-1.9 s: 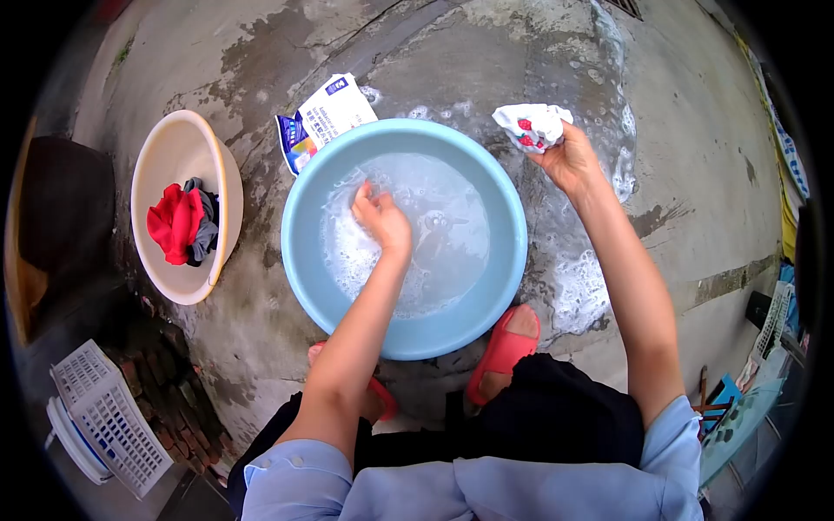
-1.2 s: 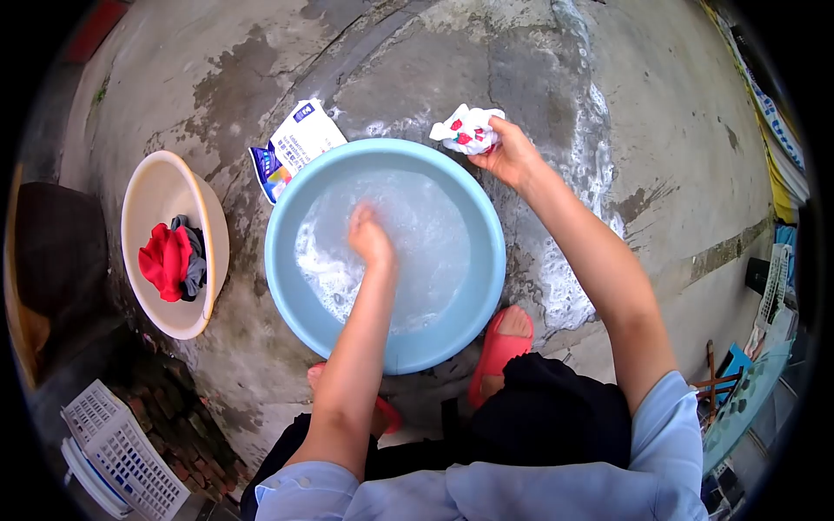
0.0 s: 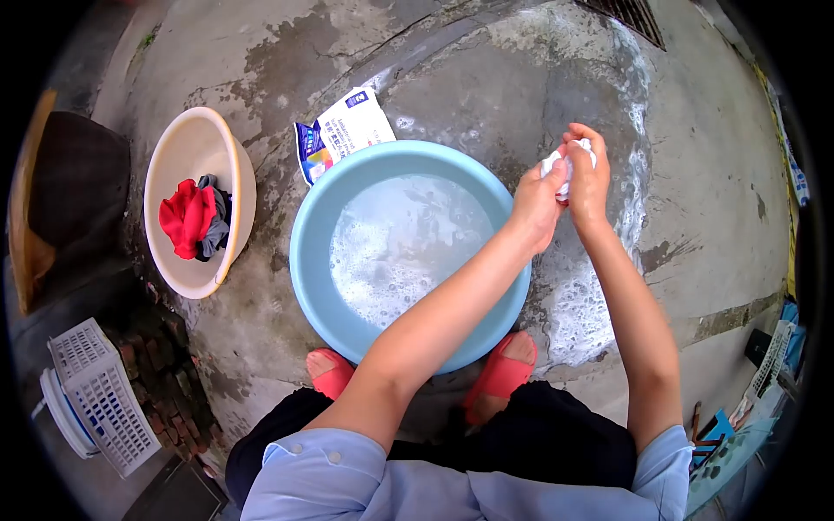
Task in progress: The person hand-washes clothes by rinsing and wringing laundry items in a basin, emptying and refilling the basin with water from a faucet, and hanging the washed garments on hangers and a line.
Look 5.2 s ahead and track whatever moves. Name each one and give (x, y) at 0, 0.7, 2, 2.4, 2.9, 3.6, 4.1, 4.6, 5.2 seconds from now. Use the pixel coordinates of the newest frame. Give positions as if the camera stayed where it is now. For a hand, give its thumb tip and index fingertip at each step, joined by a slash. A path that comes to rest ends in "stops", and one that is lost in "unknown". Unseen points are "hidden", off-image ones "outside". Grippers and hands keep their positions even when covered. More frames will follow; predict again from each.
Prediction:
white strawberry-print sock: (564, 167) (542, 188) (600, 166) (550, 187) outside hidden hidden hidden hidden
left hand: (555, 151)/(568, 148) (530, 151)/(560, 166) (450, 234)/(445, 199) (452, 266)/(460, 251) (198, 424)/(191, 405) unknown
right hand: (576, 146)/(569, 132) (537, 190)/(543, 192) (658, 112)/(648, 128) (608, 150)/(593, 172) (102, 470)/(144, 509) unknown

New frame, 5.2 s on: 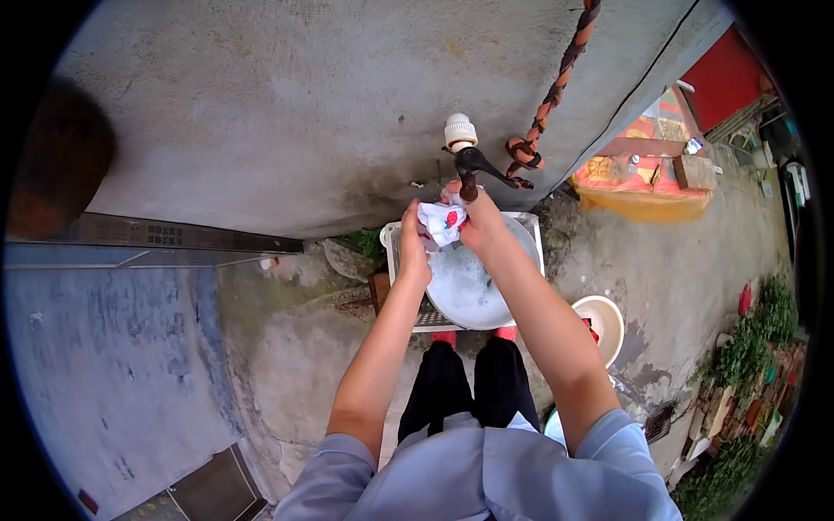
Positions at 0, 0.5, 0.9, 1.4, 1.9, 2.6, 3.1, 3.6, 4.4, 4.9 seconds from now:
white strawberry-print sock: (440, 223) (483, 210) (464, 218) (468, 217) (474, 215) (488, 207) hidden hidden (466, 216) (459, 210)
left hand: (406, 201)/(416, 191) (467, 203)/(476, 195) (459, 200)/(468, 193) (462, 196)/(476, 209) (460, 211)/(471, 222) (467, 206)/(472, 215) (460, 195)/(475, 203) (461, 187)/(481, 195) (449, 204)/(462, 199) (446, 186)/(462, 180)
right hand: (448, 186)/(450, 183) (475, 198)/(484, 203) (467, 222)/(472, 204) (463, 226)/(465, 221) (479, 185)/(471, 192) (474, 205)/(481, 215) (466, 196)/(473, 204) (457, 222)/(465, 213) (484, 183)/(489, 198) (461, 210)/(469, 192)

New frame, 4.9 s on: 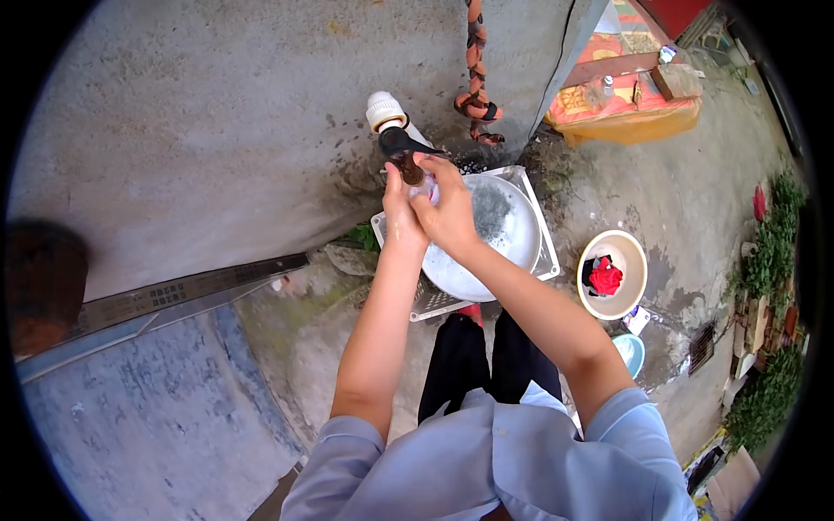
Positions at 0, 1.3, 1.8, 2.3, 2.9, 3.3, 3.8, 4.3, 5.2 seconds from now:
white strawberry-print sock: (422, 190) (431, 203) hidden hidden hidden (439, 214) (439, 192) (414, 221) (419, 232)
black faucet handle: (405, 142) (405, 142) (405, 142) (405, 142) (405, 142) (405, 142) (405, 142) (374, 157) (413, 133)
left hand: (402, 169)/(419, 156) (405, 170)/(414, 171) (428, 174)/(444, 172) (406, 168)/(440, 169) (397, 166)/(428, 169) (417, 178)/(436, 178) (416, 166)/(439, 163) (396, 182)/(415, 175) (408, 211)/(432, 216)
right hand: (422, 190)/(426, 169) (425, 198)/(435, 185) (437, 177)/(444, 178) (419, 195)/(420, 192) (413, 214)/(412, 193) (415, 169)/(422, 181) (437, 145)/(463, 153) (357, 213)/(385, 205) (416, 201)/(417, 217)

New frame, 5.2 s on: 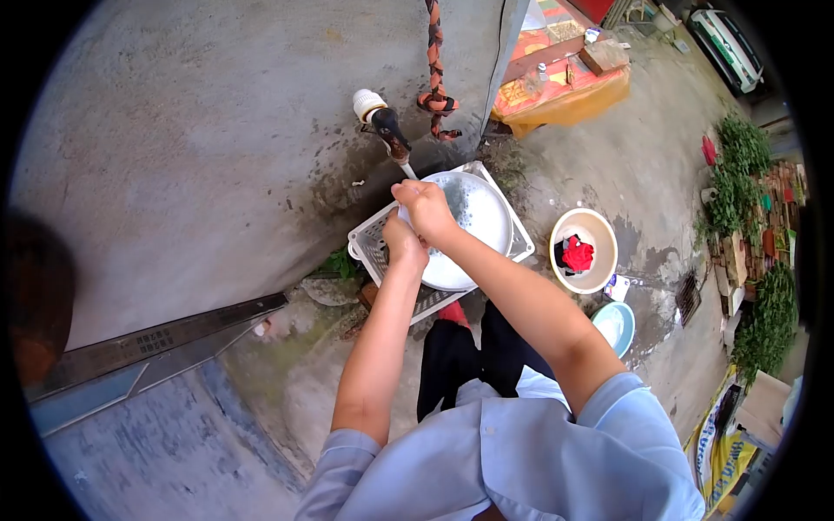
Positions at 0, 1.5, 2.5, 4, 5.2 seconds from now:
white strawberry-print sock: (405, 216) (715, 490) hidden hidden hidden
dark metal door with blue glass panel: (130, 379) (130, 379) (130, 379) (130, 379) (103, 398)
left hand: (391, 201)/(413, 202) (726, 487)/(726, 482) unknown
right hand: (399, 185)/(402, 200) (720, 503)/(722, 495) unknown

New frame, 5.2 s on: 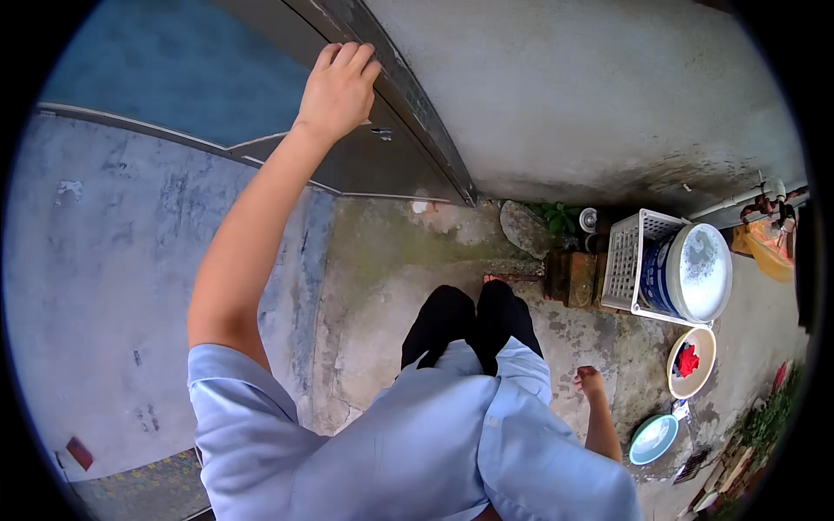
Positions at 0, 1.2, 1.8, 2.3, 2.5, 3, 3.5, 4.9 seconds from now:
dark metal door with blue glass panel: (241, 98) (242, 88) (227, 120) (225, 268) (241, 293) (416, 319) stops
left hand: (366, 83)/(375, 66) (362, 105)/(385, 78) (351, 142)/(354, 130) (259, 342)/(258, 342) (245, 374)/(242, 377) (428, 433)/(427, 431) (597, 426)/(596, 421) (674, 428)/(675, 419)
right hand: (579, 370)/(577, 369) (589, 325)/(584, 326) (556, 370)/(553, 369) (532, 440)/(534, 437) (547, 437)/(548, 433) (559, 500)/(560, 497) (601, 500)/(599, 499) (640, 466)/(639, 464)

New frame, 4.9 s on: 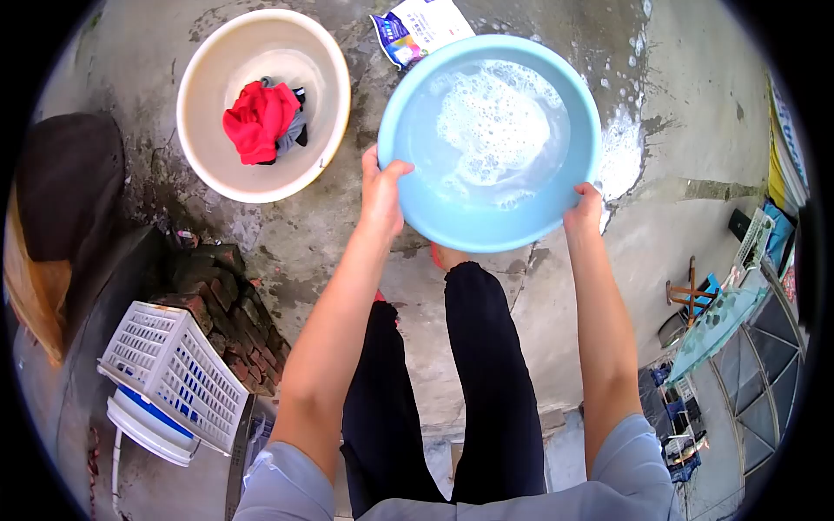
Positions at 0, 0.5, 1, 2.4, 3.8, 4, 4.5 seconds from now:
light blue plastic basin: (490, 143) outside outside outside (193, 479) (181, 469) (165, 427)
sheer blue-gray curtain: (253, 492) (253, 492) (253, 492) (241, 495) (225, 484) (229, 458) (229, 458)
left hand: (411, 167)/(391, 144) outside outside outside outside (202, 520)/outside (167, 496)/(164, 501)
right hand: (576, 186)/(573, 180) outside outside outside (205, 488)/(204, 484) (195, 480)/(194, 477) (181, 442)/(182, 437)

